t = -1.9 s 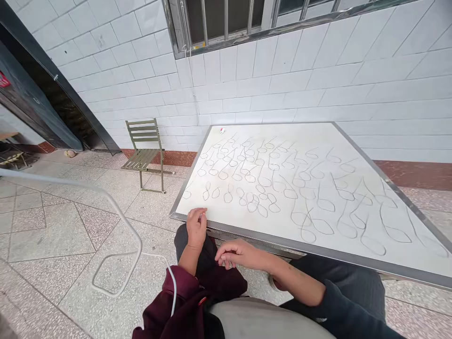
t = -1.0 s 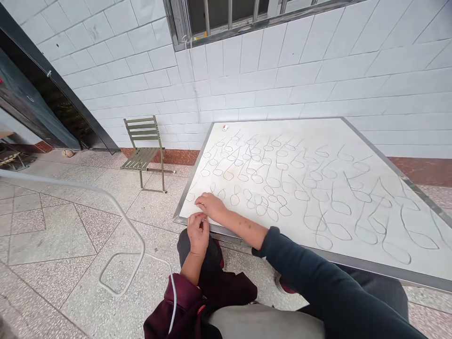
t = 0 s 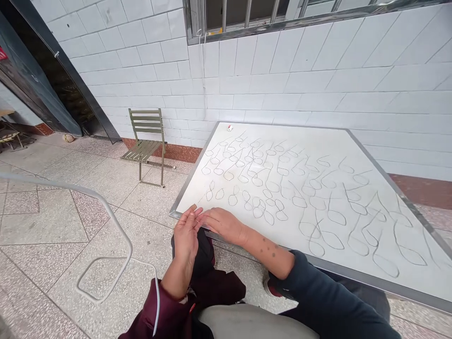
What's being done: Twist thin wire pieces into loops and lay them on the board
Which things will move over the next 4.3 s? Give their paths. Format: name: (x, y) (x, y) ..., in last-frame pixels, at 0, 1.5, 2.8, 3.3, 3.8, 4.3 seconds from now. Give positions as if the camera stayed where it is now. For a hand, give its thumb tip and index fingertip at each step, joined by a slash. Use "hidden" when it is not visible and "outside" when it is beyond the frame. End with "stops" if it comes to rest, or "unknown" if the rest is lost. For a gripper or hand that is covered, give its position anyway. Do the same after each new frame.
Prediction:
small thin wire loop: (200, 218) (241, 244) (242, 243) (249, 244) (252, 249) (247, 249)
left hand: (195, 211)/(194, 208) (235, 239)/(226, 220) (238, 239)/(226, 222) (236, 237)/(226, 222) (242, 243)/(231, 223) (244, 250)/(232, 222)
right hand: (205, 225)/(201, 225) (243, 245)/(244, 243) (241, 245)/(240, 245) (265, 237)/(255, 233) (262, 235)/(255, 217) (255, 245)/(237, 238)

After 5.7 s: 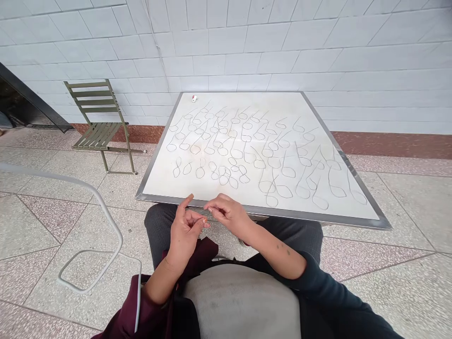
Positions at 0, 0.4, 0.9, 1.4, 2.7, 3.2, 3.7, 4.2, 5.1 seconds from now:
small thin wire loop: (208, 217) (205, 218) (204, 220) (205, 221) (206, 235) (200, 221) (196, 217) (192, 221) (196, 217)
left hand: (205, 217)/(192, 197) (202, 217)/(191, 198) (205, 218)/(197, 201) (204, 218)/(198, 199) (210, 222)/(199, 199) (196, 214)/(184, 196) (192, 212)/(180, 197) stops
right hand: (212, 209)/(204, 209) (214, 217)/(205, 219) (208, 216)/(205, 221) (207, 209)/(204, 211) (200, 216)/(194, 218) (202, 218)/(203, 221) (201, 214)/(198, 220) (197, 223)/(195, 221) (201, 222)/(200, 215)

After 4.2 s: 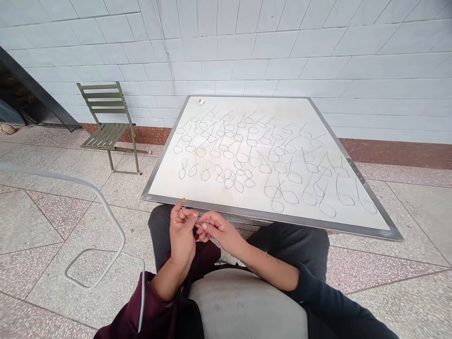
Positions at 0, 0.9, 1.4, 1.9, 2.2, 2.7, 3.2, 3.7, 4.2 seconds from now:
small thin wire loop: (198, 222) (202, 219) (206, 216) (210, 217) (211, 219) (211, 218) (214, 215) stops
left hand: (195, 212)/(185, 201) (199, 213)/(187, 199) (208, 216)/(191, 197) (212, 221)/(200, 198) (212, 220)/(200, 199) (212, 218)/(204, 202) (209, 219)/(205, 202) (212, 221)/(207, 205) (210, 219)/(205, 206)
right hand: (202, 225)/(200, 223) (207, 223)/(206, 217) (209, 215)/(208, 216) (211, 214)/(211, 219) (211, 214)/(209, 215) (212, 214)/(208, 213) (216, 210)/(213, 209) (218, 209)/(213, 209) (218, 210)/(217, 205)

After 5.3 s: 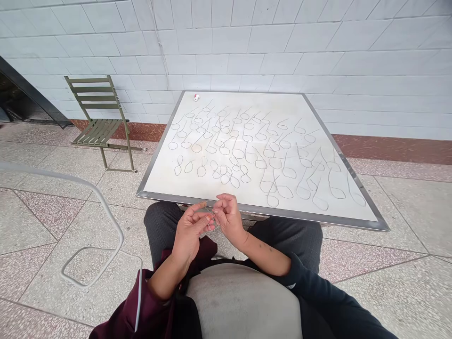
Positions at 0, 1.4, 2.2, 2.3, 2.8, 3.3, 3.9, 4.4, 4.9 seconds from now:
small thin wire loop: (213, 215) (199, 201) (176, 191) (173, 190) (158, 174) (163, 171) (165, 165) stops
left hand: (211, 215)/(206, 205) (199, 209)/(193, 199) (175, 201)/(169, 193) (171, 198)/(166, 191) (159, 180)/(156, 175) (160, 171)/(158, 165) (152, 178)/(150, 172) (180, 213)/(179, 203) (179, 212)/(175, 199)
right hand: (214, 207)/(218, 199) (209, 209)/(208, 212) (184, 197)/(186, 200) (180, 195)/(181, 198) (181, 202)/(183, 207) (193, 216)/(195, 221) (201, 225)/(204, 229) (217, 240)/(218, 242) (221, 232)/(222, 235)

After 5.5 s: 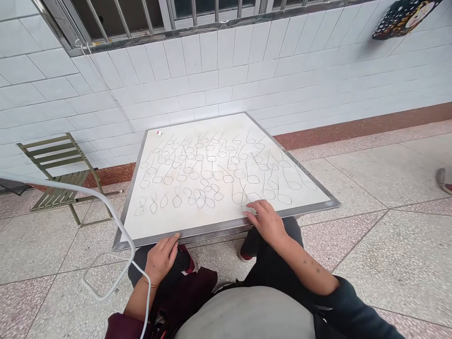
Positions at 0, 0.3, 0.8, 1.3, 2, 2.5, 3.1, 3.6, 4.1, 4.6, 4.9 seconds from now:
thin wire loop with long tail: (248, 206) (248, 206) (247, 206) (238, 205) (212, 227) (211, 231) (211, 236) (211, 236) (216, 241) stops
left hand: (175, 245)/(180, 235) (188, 238)/(195, 231) (215, 248)/(223, 246) (212, 238)/(215, 234) (207, 240)/(203, 227) (207, 240)/(209, 230) (212, 243)/(214, 230) (211, 240)/(216, 232) (215, 245)/(222, 245) (214, 245)/(212, 231) (213, 245)/(208, 228)
right hand: (247, 211)/(247, 207) (246, 212)/(248, 206) (246, 214)/(251, 210) (245, 206)/(246, 207) (217, 238)/(215, 232) (217, 238)/(216, 239) (218, 237)/(217, 239) (217, 238)/(219, 238) (221, 233)/(217, 228) (224, 231)/(219, 228) (224, 232)/(219, 222)

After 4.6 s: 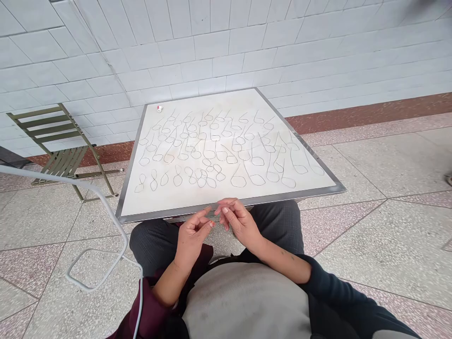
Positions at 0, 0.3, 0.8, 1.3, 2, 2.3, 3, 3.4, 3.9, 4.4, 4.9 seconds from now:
left hand: (213, 222)/(211, 209) (212, 221)/(207, 206) (212, 225)/(199, 200) (207, 222)/(194, 200) (207, 224)/(202, 203) (209, 223)/(202, 204) (208, 219)/(198, 203) (211, 219)/(201, 205) (210, 219)/(199, 204) stops
right hand: (224, 209)/(219, 205) (224, 210)/(219, 200) (218, 209)/(210, 194) (223, 217)/(205, 211) (228, 222)/(216, 223) (228, 220)/(214, 219) (213, 209)/(209, 208) (212, 208)/(211, 209) (210, 209)/(209, 208) (212, 212)/(210, 217) (209, 212)/(206, 214)

